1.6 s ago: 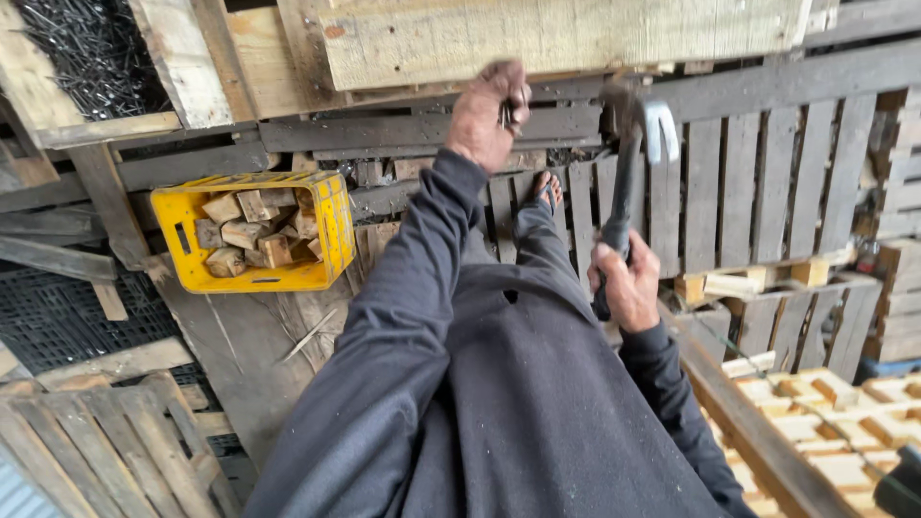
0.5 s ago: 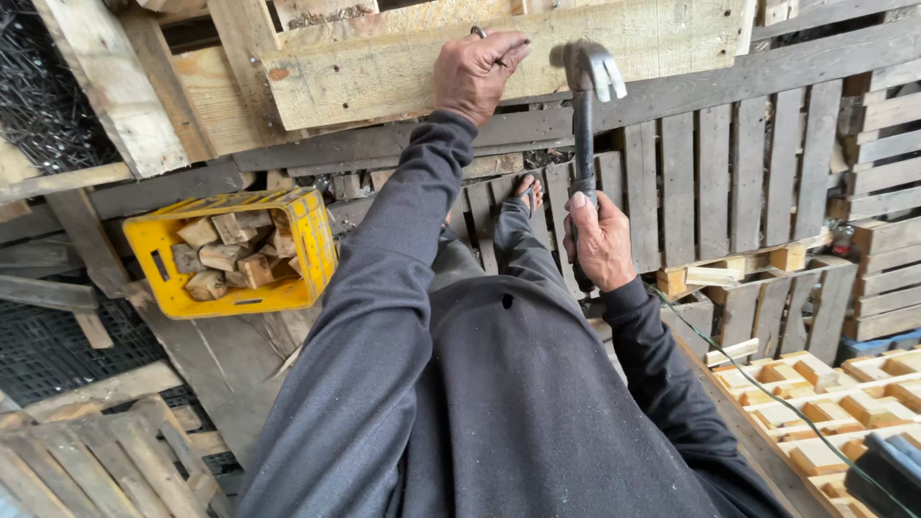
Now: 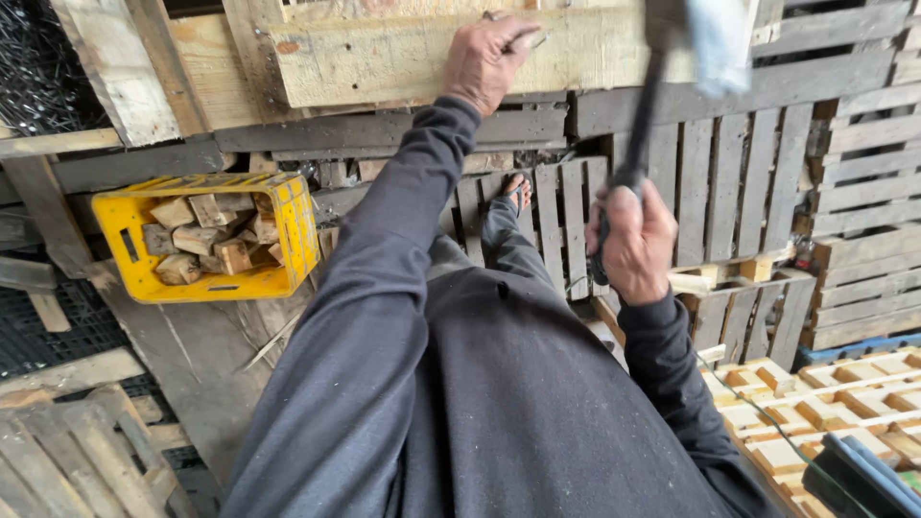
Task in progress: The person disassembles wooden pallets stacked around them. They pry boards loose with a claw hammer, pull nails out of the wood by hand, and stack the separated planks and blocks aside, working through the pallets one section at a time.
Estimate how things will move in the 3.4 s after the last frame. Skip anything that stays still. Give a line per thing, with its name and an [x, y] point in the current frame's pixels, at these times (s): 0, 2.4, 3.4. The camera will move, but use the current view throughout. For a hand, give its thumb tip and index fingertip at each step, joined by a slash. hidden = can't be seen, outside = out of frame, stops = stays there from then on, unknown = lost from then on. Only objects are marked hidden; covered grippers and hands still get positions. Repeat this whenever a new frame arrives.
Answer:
claw hammer with black handle: [639, 129] [580, 133] [566, 159]
left hand: [532, 30]/[536, 23] [467, 9]/[467, 27] [477, 37]/[478, 50]
right hand: [622, 190]/[606, 197] [584, 183]/[581, 205] [561, 195]/[561, 210]

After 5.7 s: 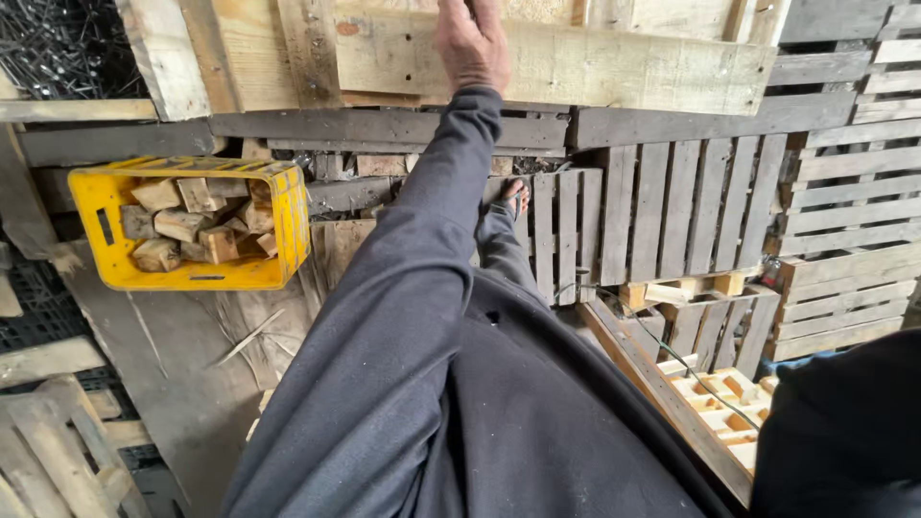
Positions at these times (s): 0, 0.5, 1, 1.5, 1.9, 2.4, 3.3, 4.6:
claw hammer with black handle: hidden [805, 302] [567, 155] outside outside stops
long pale wooden plank: [554, 65] [554, 65] [554, 65] [554, 65] [554, 65] [540, 56] [546, 73] [568, 47]
right hand: [838, 307]/[798, 282] [716, 314]/[690, 271] [573, 199]/[567, 215] outside [507, 151]/[491, 136] [417, 110]/[417, 82] [413, 113]/[412, 73] [415, 75]/[414, 61]

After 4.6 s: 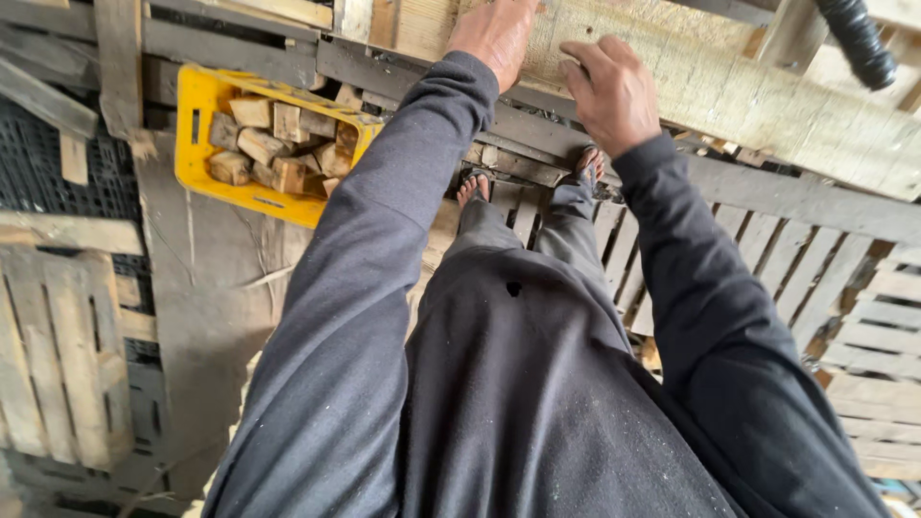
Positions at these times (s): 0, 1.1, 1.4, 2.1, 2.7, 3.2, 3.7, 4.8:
claw hammer with black handle: [846, 22] [846, 22] [846, 22] [846, 22] outside [831, 8] [652, 157] [629, 131]
bunch of dark nails: hidden [530, 50] [552, 47] [529, 19] [516, 13] [526, 11] [537, 10] hidden
left hand: [512, 31]/outside [483, 10]/[500, 2] outside [553, 36]/[551, 40] [564, 28]/[562, 20] [574, 29]/[572, 18] [584, 35]/[584, 23] [519, 6]/[507, 3]
right hand: [570, 72]/[574, 58] [563, 59]/[575, 41] [564, 53]/[565, 55] [579, 40]/[575, 43] [791, 30]/outside [783, 97]/[783, 90] [640, 211]/[634, 209] [623, 183]/[621, 196]

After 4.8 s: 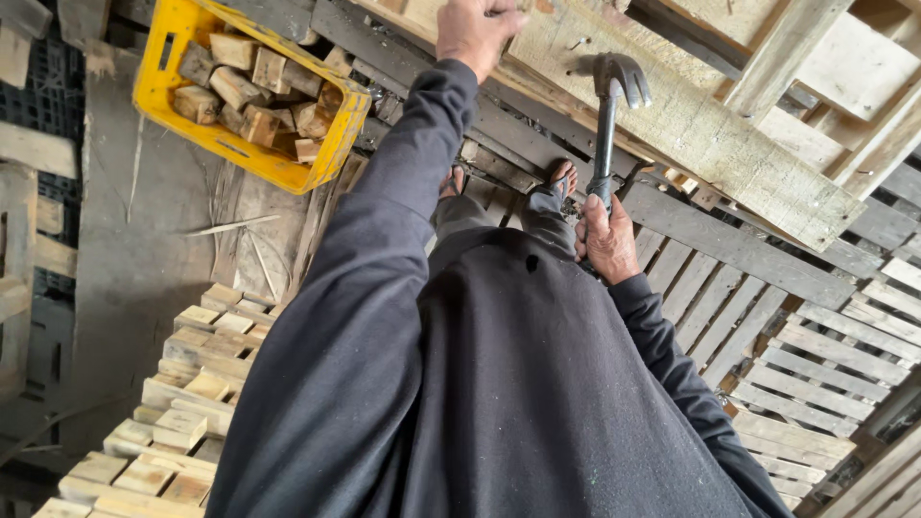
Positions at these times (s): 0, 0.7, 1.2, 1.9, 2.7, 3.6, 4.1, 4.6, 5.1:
claw hammer with black handle: [604, 144] [627, 148] [570, 26] [571, 14] [607, 152] [635, 124] [625, 131] [638, 133] [606, 137]
long pale wooden plank: [691, 129] [698, 115] [691, 114] [683, 107] [698, 121] [695, 114] stops
left hand: [527, 11]/[516, 6] [555, 47]/[518, 50] [563, 40]/[558, 62] [560, 41]/[554, 57] [531, 34]/[510, 23] outside outside outside outside
right hand: [590, 196]/[585, 209] [625, 191]/[624, 204] [629, 69]/[661, 94] [628, 38]/[678, 59] [596, 204]/[601, 210] [626, 175]/[623, 189] [627, 183]/[622, 196] [629, 188]/[625, 189] [600, 197]/[604, 204]

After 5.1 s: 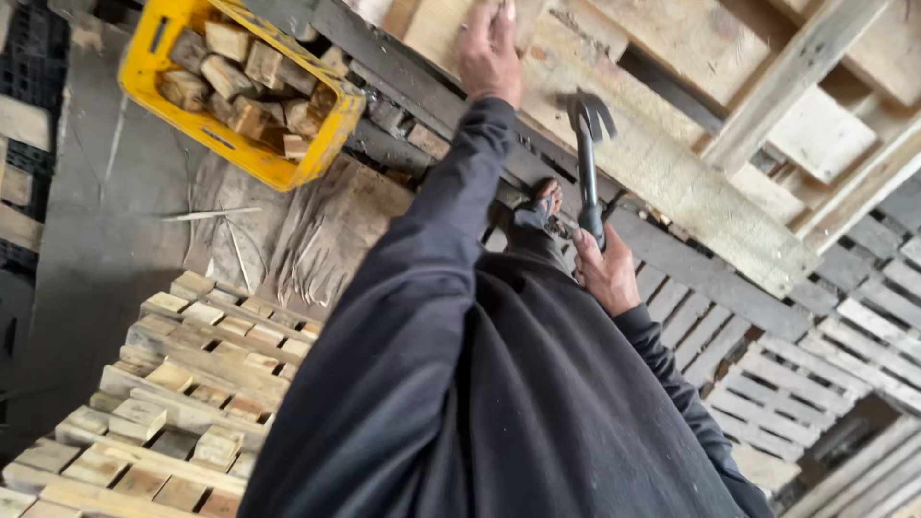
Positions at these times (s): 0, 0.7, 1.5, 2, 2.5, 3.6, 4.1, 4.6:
claw hammer with black handle: [587, 180] [627, 172] [626, 134] [630, 136] [611, 143] [621, 142] [798, 37] [780, 8]
long pale wooden plank: [665, 170] [665, 170] [665, 170] [665, 170] [665, 170] [665, 170] [665, 170] [658, 151]
left hand: [508, 8]/[504, 18] [544, 67]/[544, 55] [471, 32]/[468, 31] [473, 39]/[465, 39] [466, 37]/[462, 39] outside/[478, 11] unknown
right hand: [578, 234]/[581, 239] [611, 234]/[606, 230] [631, 199]/[627, 217] [649, 191]/[645, 218] [630, 188]/[620, 201] [627, 202]/[631, 216] [778, 103]/[805, 99] [647, 183]/[674, 129]

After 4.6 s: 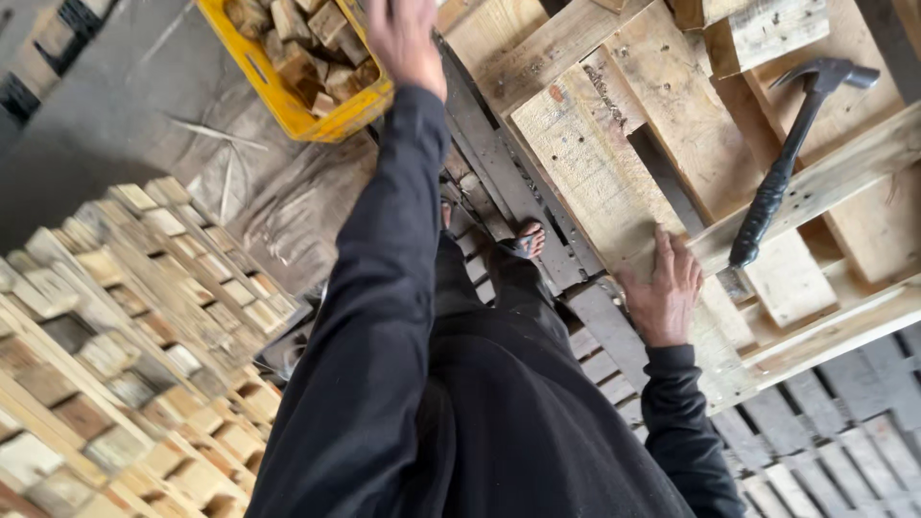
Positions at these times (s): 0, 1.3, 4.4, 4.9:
long pale wooden plank: [633, 237] [184, 301] hidden hidden
left hand: outside [177, 327]/[202, 305] outside [467, 202]/[470, 160]
right hand: [620, 270]/[661, 229] [266, 242]/[273, 240] [384, 275]/[389, 264] [554, 226]/[577, 208]

